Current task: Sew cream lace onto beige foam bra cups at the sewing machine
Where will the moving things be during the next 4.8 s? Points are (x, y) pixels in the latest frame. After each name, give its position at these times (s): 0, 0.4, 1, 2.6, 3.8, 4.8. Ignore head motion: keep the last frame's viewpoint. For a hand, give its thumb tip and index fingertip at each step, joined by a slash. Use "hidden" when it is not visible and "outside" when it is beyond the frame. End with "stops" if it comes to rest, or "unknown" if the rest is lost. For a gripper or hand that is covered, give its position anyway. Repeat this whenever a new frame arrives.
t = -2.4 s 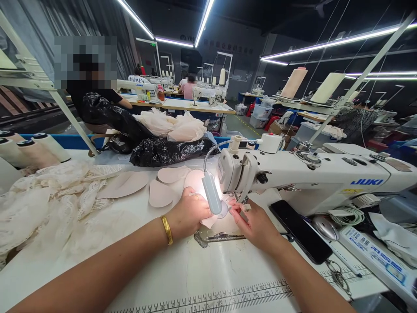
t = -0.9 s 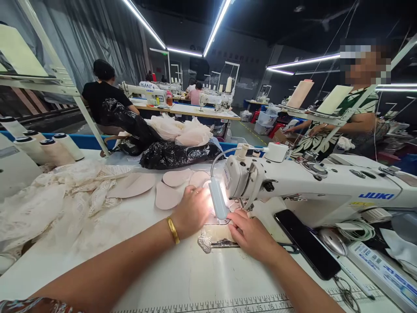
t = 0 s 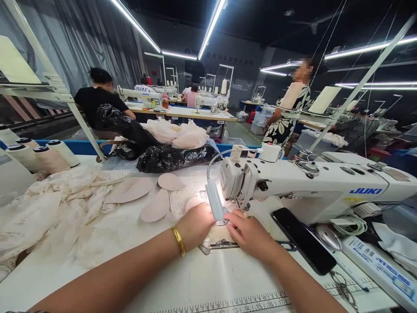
lace-covered bra cup assembly: (194, 207) (192, 208) (204, 226) outside hidden hidden
black scissors: (287, 246) (287, 246) (287, 246) hidden (240, 249) (283, 251)
cream lace piece: hidden hidden hidden hidden (180, 271) (192, 278)
left hand: (213, 217)/(216, 225) (214, 217)/(216, 224) (204, 226)/(196, 236) outside (149, 236)/(163, 210) (186, 263)/(188, 247)
right hand: (231, 224)/(224, 225) (231, 224)/(225, 226) (227, 234)/(218, 225) outside (237, 250)/(240, 258) (216, 267)/(216, 251)

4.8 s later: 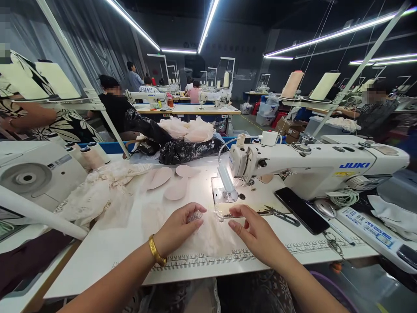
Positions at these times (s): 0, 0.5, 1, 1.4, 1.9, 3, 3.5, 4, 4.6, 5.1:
cream lace piece: (212, 233) (205, 235) (205, 227) (204, 227) (203, 227) (207, 230) (202, 232) (214, 225) (204, 196) (201, 195)
beige foam bra cup: (160, 177) (160, 177) (160, 177) hidden hidden (159, 179) (209, 219) (213, 223) (207, 199) (213, 200)
left hand: (206, 222)/(206, 215) (202, 209)/(197, 220) (186, 205)/(189, 195) (183, 184)/(185, 181) (188, 175)/(184, 164) (157, 177)/(156, 180) (202, 213)/(201, 202) (212, 222)/(211, 217) (215, 206)/(216, 213) (215, 205)/(218, 213)
right hand: (228, 224)/(228, 216) (215, 215)/(210, 221) (220, 204)/(222, 214) (221, 203)/(221, 214) (221, 202)/(221, 212) (221, 206)/(223, 217) (230, 197)/(223, 210) (228, 216)/(224, 217) (236, 205)/(227, 210) (239, 206)/(228, 207)

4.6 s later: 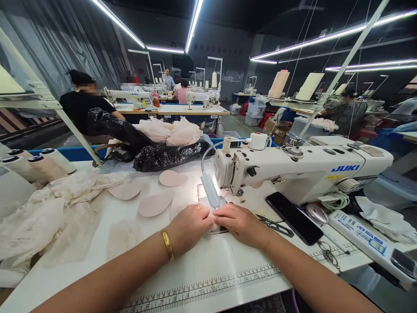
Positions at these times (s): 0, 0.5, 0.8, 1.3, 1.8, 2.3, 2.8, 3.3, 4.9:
cream lace piece: (189, 209) (186, 208) (185, 210) (184, 213) (188, 198) (191, 194) (192, 193) (208, 225) (208, 251)
beige foam bra cup: (192, 213) (200, 212) (199, 213) (199, 214) (200, 203) (200, 200) (200, 200) (209, 229) (214, 265)
left hand: (201, 221)/(203, 229) (202, 219)/(205, 229) (202, 218)/(204, 228) (212, 221)/(213, 227) (213, 213)/(212, 217) (213, 209)/(213, 213) (212, 204)/(209, 211) (202, 225)/(210, 221) (200, 231)/(211, 232)
right hand: (225, 218)/(215, 225) (229, 219)/(217, 221) (229, 219)/(216, 220) (228, 219)/(215, 218) (227, 215)/(219, 216) (229, 214)/(220, 215) (230, 216)/(218, 215) (215, 223)/(215, 213) (225, 254)/(228, 225)

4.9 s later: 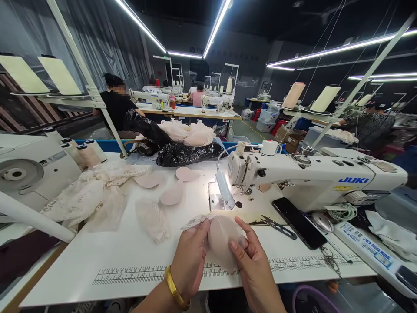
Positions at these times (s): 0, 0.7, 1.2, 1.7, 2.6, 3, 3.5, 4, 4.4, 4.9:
cream lace piece: (218, 235) (213, 228) (227, 246) (233, 239) (228, 229) (227, 224) (227, 218) (228, 216) (222, 212) (223, 214)
beige foam bra cup: (225, 241) (221, 232) (224, 220) (229, 218) (227, 213) (225, 209) (224, 207) (224, 206) (220, 207) (222, 210)
left hand: (214, 216)/(221, 220) (217, 211)/(224, 212) (207, 229)/(217, 239) (212, 228)/(222, 235) unknown
right hand: (233, 237)/(236, 218) (227, 250)/(236, 217) (232, 206)/(227, 214) (238, 208)/(231, 215) (241, 210)/(229, 209) (239, 211)/(233, 218) (243, 206)/(234, 206) (243, 202)/(236, 203) (228, 218)/(226, 212) (232, 215)/(231, 212)

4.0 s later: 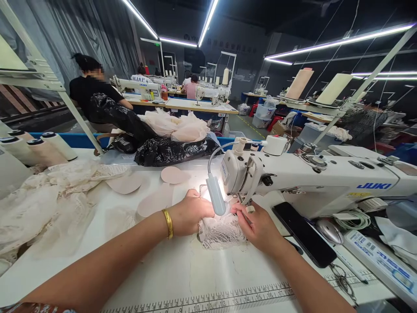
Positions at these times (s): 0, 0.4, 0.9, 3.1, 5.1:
cream lace piece: (222, 230) (216, 224) (216, 227) (221, 218) (204, 194)
beige foam bra cup: (217, 217) (213, 218) (216, 222) (216, 216) (204, 190)
left hand: (198, 221)/(205, 226) (210, 238)/(200, 226) (207, 254)/(207, 230) (204, 212)/(216, 217) (208, 213)/(212, 217)
right hand: (241, 212)/(232, 213) (222, 232)/(220, 224) (227, 227)/(226, 224) (239, 210)/(232, 208) (234, 215)/(226, 216)

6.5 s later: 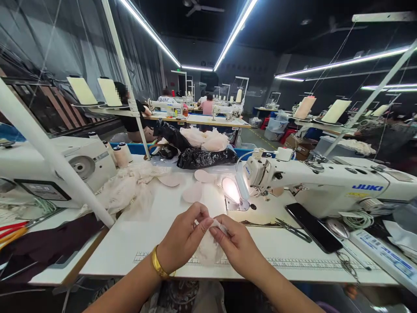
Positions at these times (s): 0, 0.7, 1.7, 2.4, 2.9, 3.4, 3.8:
cream lace piece: (208, 243) (220, 245) (219, 235) (231, 206) (229, 211) (232, 214) (233, 213)
beige foam bra cup: (192, 192) (192, 192) (223, 210) (229, 206) (223, 203) stops
left hand: (212, 221)/(209, 224) (223, 213)/(209, 224) (211, 210)/(220, 219) (225, 197)/(216, 204) (223, 210)/(226, 216) (230, 207)/(229, 215) (233, 207)/(231, 213)
right hand: (212, 225)/(210, 234) (232, 219)/(227, 227) (237, 206)/(234, 213) (247, 207)/(237, 209) (244, 210)/(237, 215) (251, 211)/(239, 214) (250, 211)/(242, 216)

